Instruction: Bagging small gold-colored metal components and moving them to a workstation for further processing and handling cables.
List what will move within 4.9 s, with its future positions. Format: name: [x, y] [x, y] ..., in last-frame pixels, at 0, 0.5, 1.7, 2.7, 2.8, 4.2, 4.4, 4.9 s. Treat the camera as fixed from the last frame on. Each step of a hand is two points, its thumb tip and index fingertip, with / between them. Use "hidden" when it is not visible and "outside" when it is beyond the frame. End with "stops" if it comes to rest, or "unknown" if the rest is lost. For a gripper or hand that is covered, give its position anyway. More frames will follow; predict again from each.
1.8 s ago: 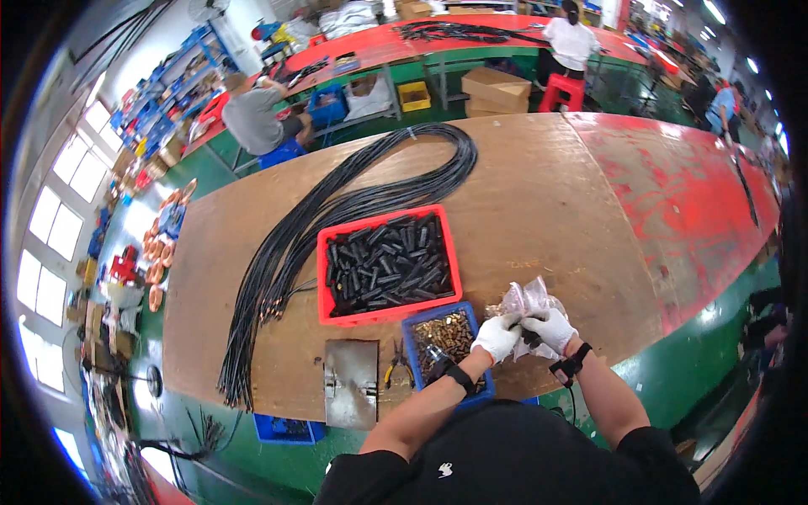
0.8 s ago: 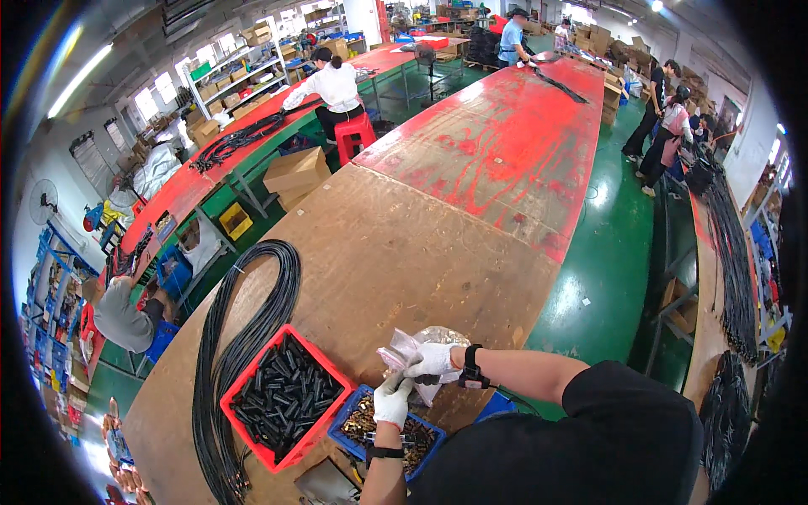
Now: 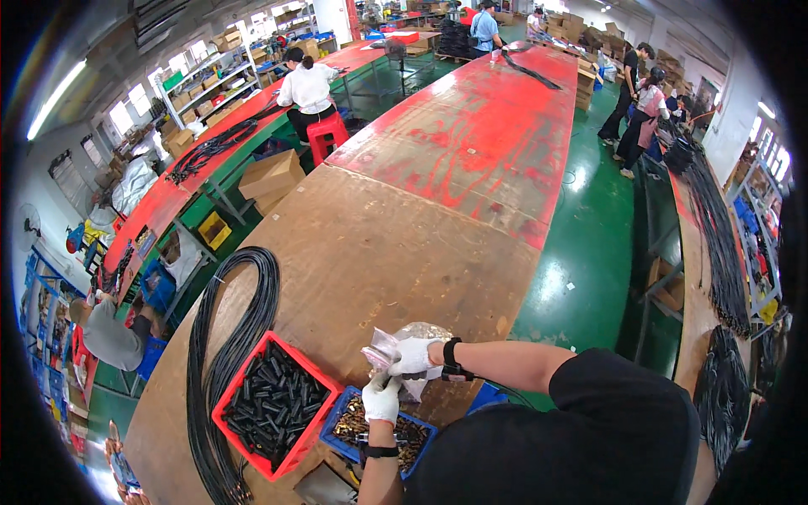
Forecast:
clear zip bag with a few brass parts: [389, 353] [388, 352] [394, 354] [379, 370] [376, 373] [367, 420] [364, 421] [325, 428]
left hand: [398, 376]/[397, 368] [397, 377]/[397, 368] [406, 374]/[404, 377] [375, 399]/[376, 392] [375, 402]/[375, 394] [383, 416]/[393, 404] [376, 421]/[388, 412] [337, 449]/[340, 443]
right hand: [391, 372]/[398, 369] [391, 373]/[399, 374] [408, 373]/[407, 371] [402, 380]/[405, 371] [398, 380]/[402, 372] [359, 413]/[360, 403] [350, 402]/[355, 400] [303, 402]/[306, 402]

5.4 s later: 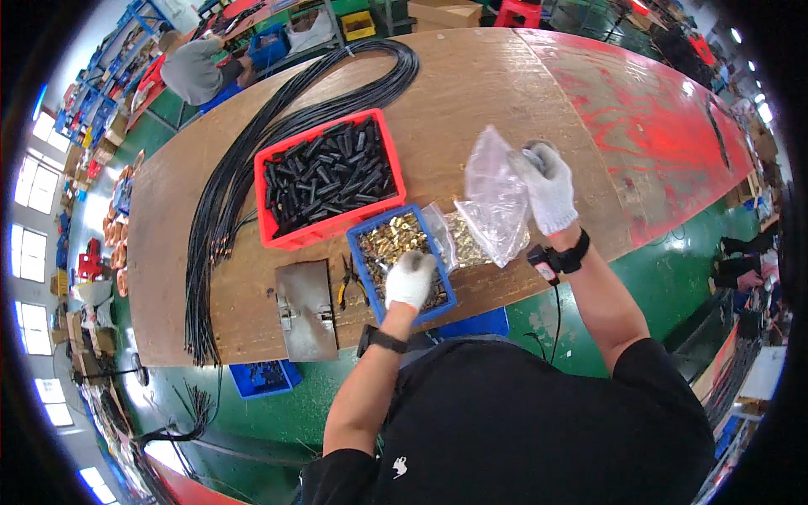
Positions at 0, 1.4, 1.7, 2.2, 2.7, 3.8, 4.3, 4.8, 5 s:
clear zip bag with a few brass parts: [495, 196] [515, 275] [515, 275] [518, 274] [521, 270] [499, 284] [498, 284] [541, 247] [581, 241]
clear zip bag full of brass parts: [462, 240] [470, 226] [470, 227] [472, 227] [476, 227] [474, 227] [473, 227] [470, 227] [484, 231]
left hand: [430, 257]/[422, 258] [480, 241]/[482, 240] [480, 239]/[483, 239] [480, 236]/[483, 241] [486, 230]/[485, 235] [467, 236]/[468, 241] [467, 237]/[470, 240] [452, 247]/[454, 250] [459, 249]/[460, 255]
right hand: [517, 160]/[516, 164] [487, 247]/[483, 243] [485, 246]/[484, 242] [487, 246]/[484, 243] [490, 244]/[487, 243] [475, 245]/[475, 242] [473, 249]/[475, 245] [480, 242]/[486, 243] [514, 227]/[523, 226]

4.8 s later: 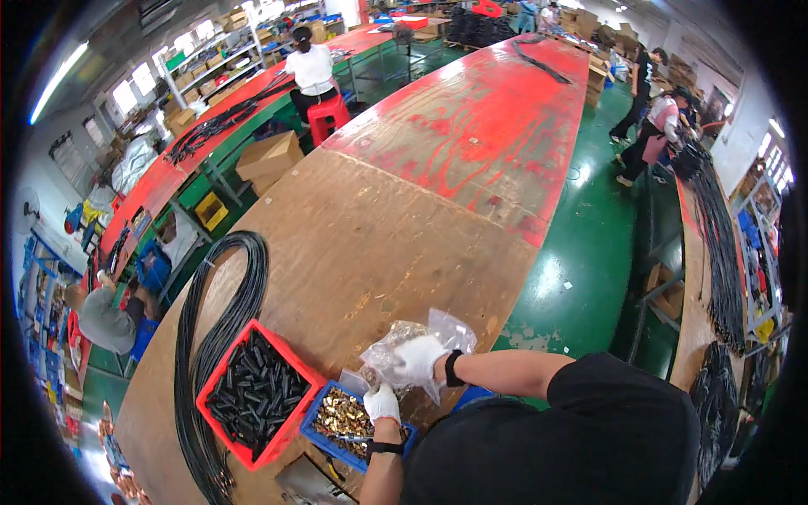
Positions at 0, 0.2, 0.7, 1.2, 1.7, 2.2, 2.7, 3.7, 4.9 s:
clear zip bag with a few brass parts: [452, 333] [479, 305] [469, 322] [408, 362] [384, 405] [403, 389] [418, 392] [419, 403] [418, 409]
clear zip bag full of brass parts: [385, 360] [396, 359] [412, 359] [424, 404] [391, 430] [370, 431] [374, 437] [373, 432] [345, 442]
left hand: [385, 381]/[389, 380] [389, 383]/[394, 384] [403, 369]/[412, 372] [433, 389]/[411, 365] [393, 439]/[400, 422] [367, 445]/[383, 433] [377, 457]/[390, 453] [388, 460]/[386, 463] [329, 485]/[344, 482]
right hand: [399, 369]/[406, 363] [415, 341]/[424, 330] [434, 365]/[426, 357] [430, 391]/[429, 378] [326, 405]/[337, 405] [329, 405]/[336, 399] [344, 407]/[349, 399] [346, 406]/[350, 399] [333, 402]/[336, 407]

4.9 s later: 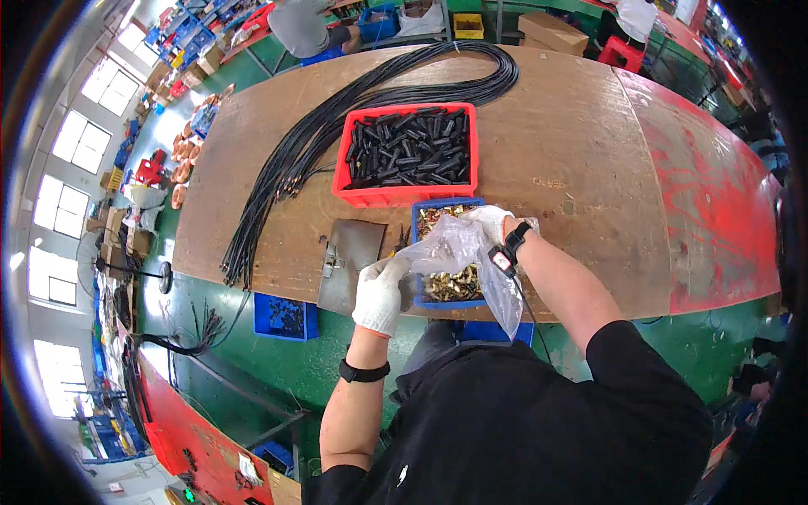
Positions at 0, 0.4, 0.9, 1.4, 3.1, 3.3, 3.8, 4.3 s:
clear zip bag with a few brass parts: [502, 293] [495, 288] [486, 376] [384, 416] [494, 453] hidden hidden hidden
clear zip bag full of brass parts: [442, 247] [455, 274] [501, 348] [443, 415] [494, 453] hidden hidden hidden
white printed woven sack: hidden hidden [476, 482] [476, 482] [503, 487] [488, 477] [461, 493] [463, 501]
left hand: [403, 257]/[414, 268] [404, 291]/[402, 273] [483, 357]/[493, 346] [418, 417]/[434, 412] [423, 392]/[420, 386] [465, 425]/[460, 422] [465, 478]/[466, 470] [462, 485]/[456, 484]
right hand: [459, 216]/[455, 222] [510, 218]/[506, 209] [516, 348]/[526, 344] [428, 428]/[441, 420] [493, 447]/[492, 448] [480, 466]/[478, 470] [435, 498]/[435, 496] [443, 499]/[442, 502]

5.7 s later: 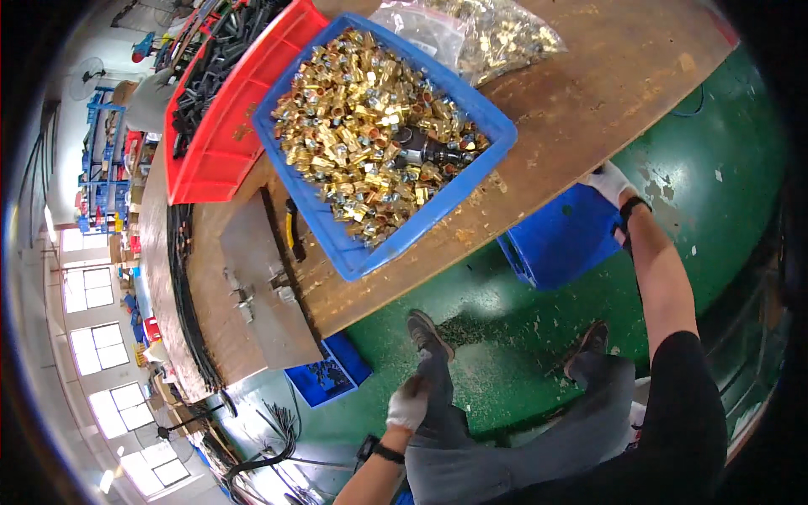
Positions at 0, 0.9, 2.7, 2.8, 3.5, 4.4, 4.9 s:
blue plastic stool: [562, 234] [450, 308] stops
blue air hose with green coupler: hidden [548, 172] [485, 141] [473, 130] [630, 141] [557, 15] hidden
silver pneumatic screwdriver: [427, 148] hidden hidden hidden hidden hidden [469, 181]
left hand: [428, 384]/[426, 375] [442, 214]/[432, 190] [281, 117]/[286, 111] [288, 115]/[292, 109] [305, 166]/[299, 153] [292, 175]/[294, 162] [272, 208]/[275, 196]
right hand: [577, 177]/[587, 150] [632, 368]/[636, 362] [425, 164]/[434, 163] [418, 160]/[433, 159] [407, 190]/[410, 168] [407, 196]/[437, 157] [360, 177]/[404, 162]

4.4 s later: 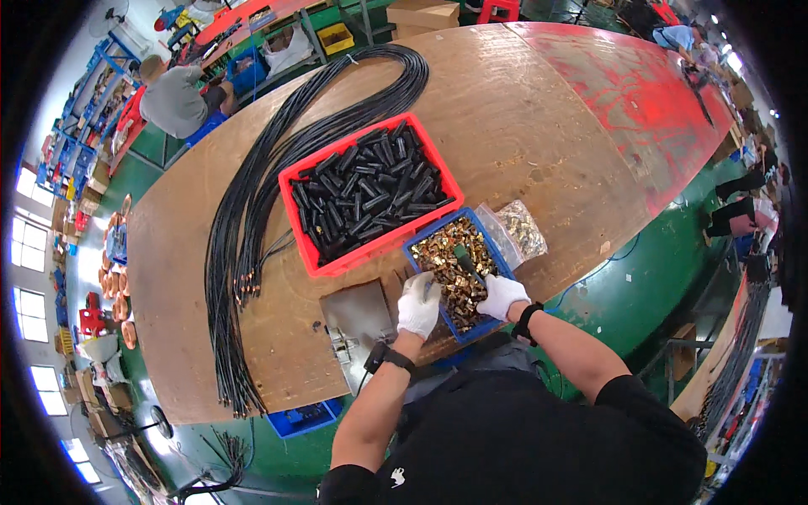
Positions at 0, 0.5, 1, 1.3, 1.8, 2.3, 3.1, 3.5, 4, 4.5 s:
blue air hose with green coupler: [562, 297] [572, 286] [579, 294] [579, 294] [604, 291] [569, 342] [560, 360] [554, 353] [592, 301] [561, 230]
silver pneumatic screwdriver: hidden [478, 285] [487, 290] [478, 296] [436, 293] [402, 290] [415, 309] [414, 315] [439, 287] [468, 275]
left hand: [437, 285]/[430, 275] [434, 302]/[427, 294] [469, 303]/[472, 306] [477, 282]/[486, 286] [449, 286]/[457, 287] [364, 253]/[383, 261] [398, 285]/[413, 278] [414, 294]/[422, 291] [418, 278]/[421, 270] [447, 271]/[461, 269]
right hand: [482, 306]/[492, 289] [475, 298]/[481, 290] [501, 303]/[509, 310] [492, 327]/[495, 310] [542, 267]/[531, 248] [507, 327]/[501, 295] [488, 355]/[490, 320] [480, 346]/[480, 320] [502, 307]/[498, 276] [501, 246]/[492, 235]

